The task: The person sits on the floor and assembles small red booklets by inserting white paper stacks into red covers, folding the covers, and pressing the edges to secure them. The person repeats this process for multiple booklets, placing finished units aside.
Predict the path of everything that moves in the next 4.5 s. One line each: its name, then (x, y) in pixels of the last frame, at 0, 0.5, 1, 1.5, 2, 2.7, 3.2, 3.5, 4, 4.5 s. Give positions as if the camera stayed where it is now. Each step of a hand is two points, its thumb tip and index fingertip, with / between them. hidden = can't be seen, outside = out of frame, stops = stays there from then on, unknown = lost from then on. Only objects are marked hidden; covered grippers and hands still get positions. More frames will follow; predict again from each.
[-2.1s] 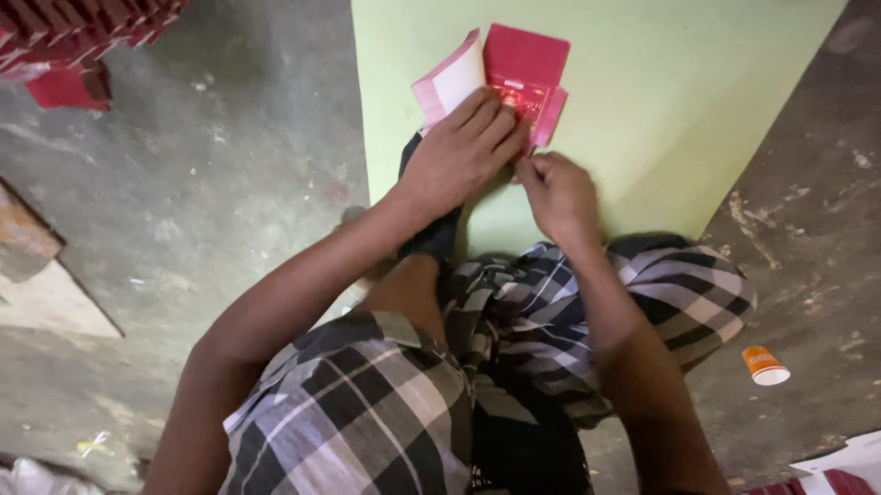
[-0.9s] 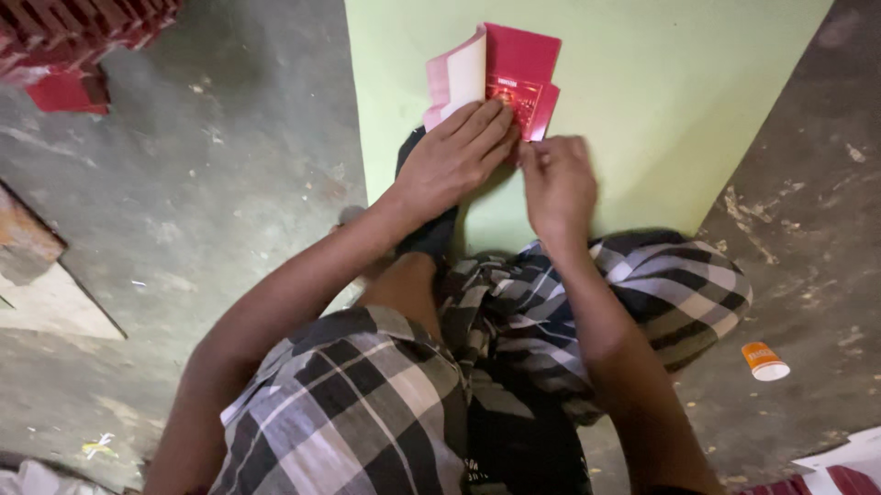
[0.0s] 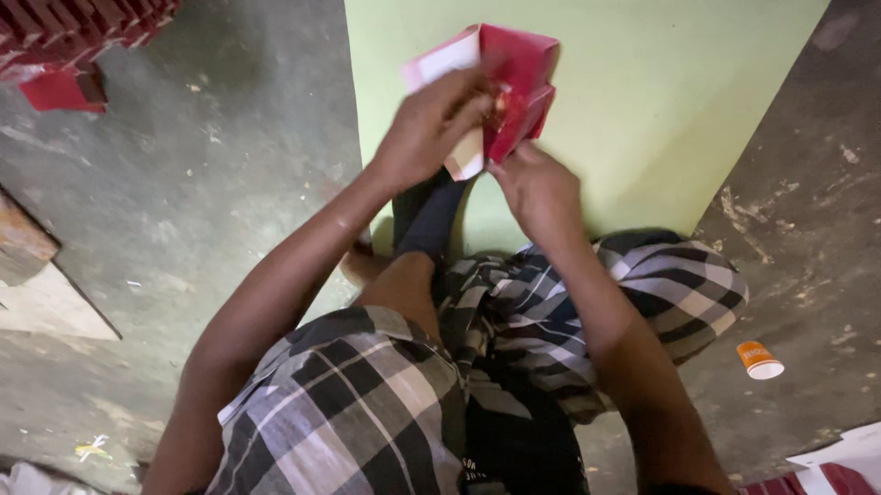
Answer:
left hand: (490, 116)/(494, 58) (467, 105)/(448, 31) (466, 104)/(438, 27) (468, 92)/(469, 44) (469, 84)/(475, 41) (474, 80)/(477, 39) (475, 75)/(482, 37) (474, 76)/(478, 37) (481, 73)/(485, 35) (486, 76)/(488, 34)

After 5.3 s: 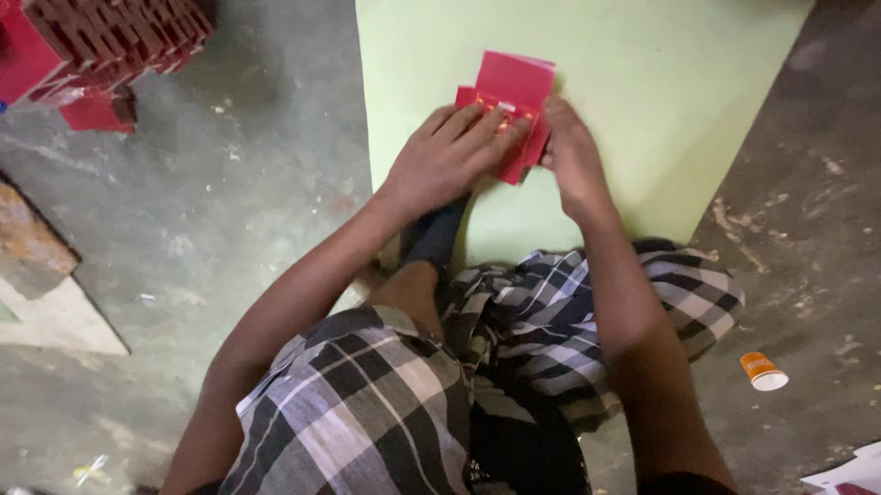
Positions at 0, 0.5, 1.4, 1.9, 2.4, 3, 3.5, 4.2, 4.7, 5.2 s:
stack of red printed carton blanks: (507, 117) (509, 113) outside (99, 14) outside stops
red cross-shaped card with gold print: hidden (483, 122) (483, 122) (483, 122) (483, 122) (558, 112) (645, 236) (651, 245) stops
stack of red strips with white ends: hidden outside outside outside outside outside outside outside outside (627, 126)
left hand: (493, 150)/(512, 105) (485, 121)/(492, 84) outside/(102, 41) unknown
right hand: (542, 109)/(529, 95) (531, 126)/(555, 89) outside unknown

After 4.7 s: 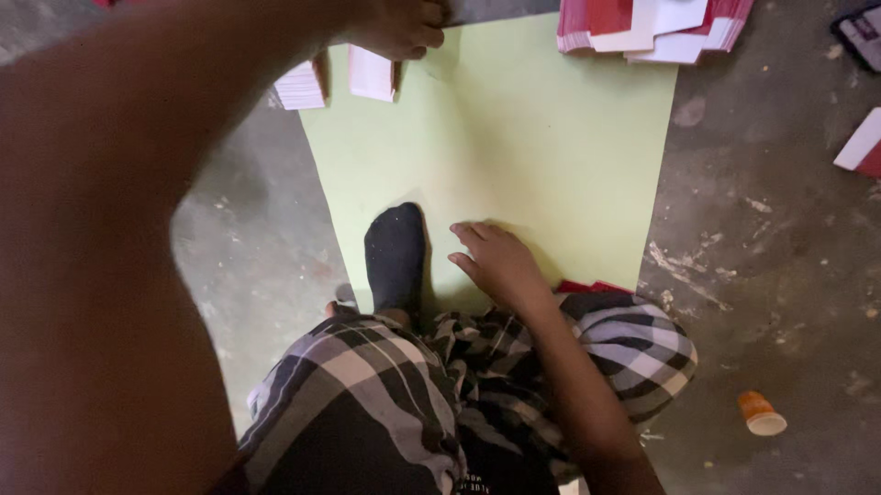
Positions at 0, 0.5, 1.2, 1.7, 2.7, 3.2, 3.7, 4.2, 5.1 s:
stack of red strips with white ends: (373, 66) (454, 201) (421, 183) (427, 205) (428, 248) (446, 239) (439, 247) (449, 200) (452, 205)
left hand: (366, 28)/(412, 33) (472, 180)/(464, 140) (437, 174)/(440, 153) (455, 187)/(457, 177) (454, 224)/(474, 209) (468, 219)/(480, 207) (470, 212)/(484, 194) (459, 169)/(464, 147) (477, 192)/(483, 153)
right hand: (453, 258)/(456, 228) (478, 213)/(492, 175) (480, 213)/(505, 186) (473, 198)/(488, 178) (487, 215)/(492, 211) (487, 210)/(496, 213) (490, 210)/(500, 196) (561, 235)/(559, 220) (626, 240)/(622, 224)

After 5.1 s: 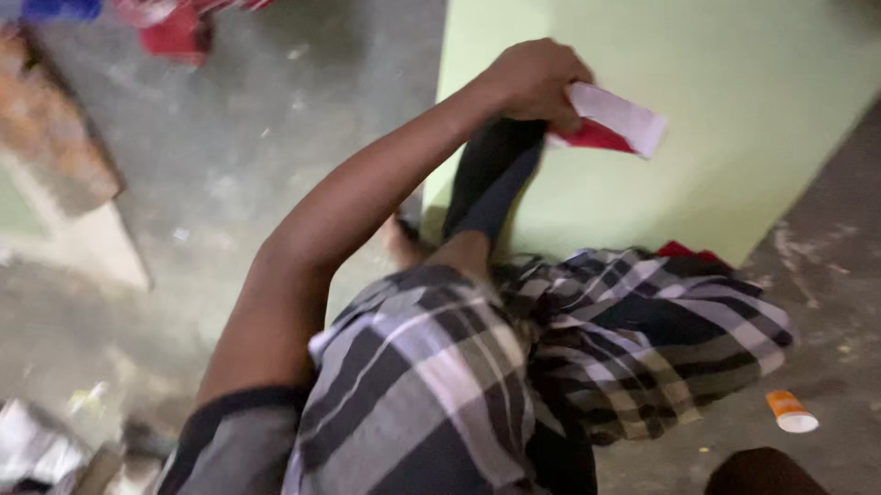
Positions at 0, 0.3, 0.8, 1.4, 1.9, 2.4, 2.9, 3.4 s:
stack of red strips with white ends: (603, 121) (571, 132) (563, 130) (571, 123) stops
left hand: (570, 131)/(588, 89) (562, 164)/(588, 114) (539, 171)/(569, 116) (550, 180)/(574, 115) (553, 177)/(573, 115) (554, 175)/(572, 114) (544, 169)/(571, 115) (549, 175)/(571, 112)
right hand: (732, 216)/(723, 200) (742, 177)/(725, 164) (650, 121)/(641, 122) (632, 122)/(634, 116) (624, 123)/(633, 114) (637, 115)/(630, 109) (631, 123)/(634, 118) (617, 123)/(634, 108)

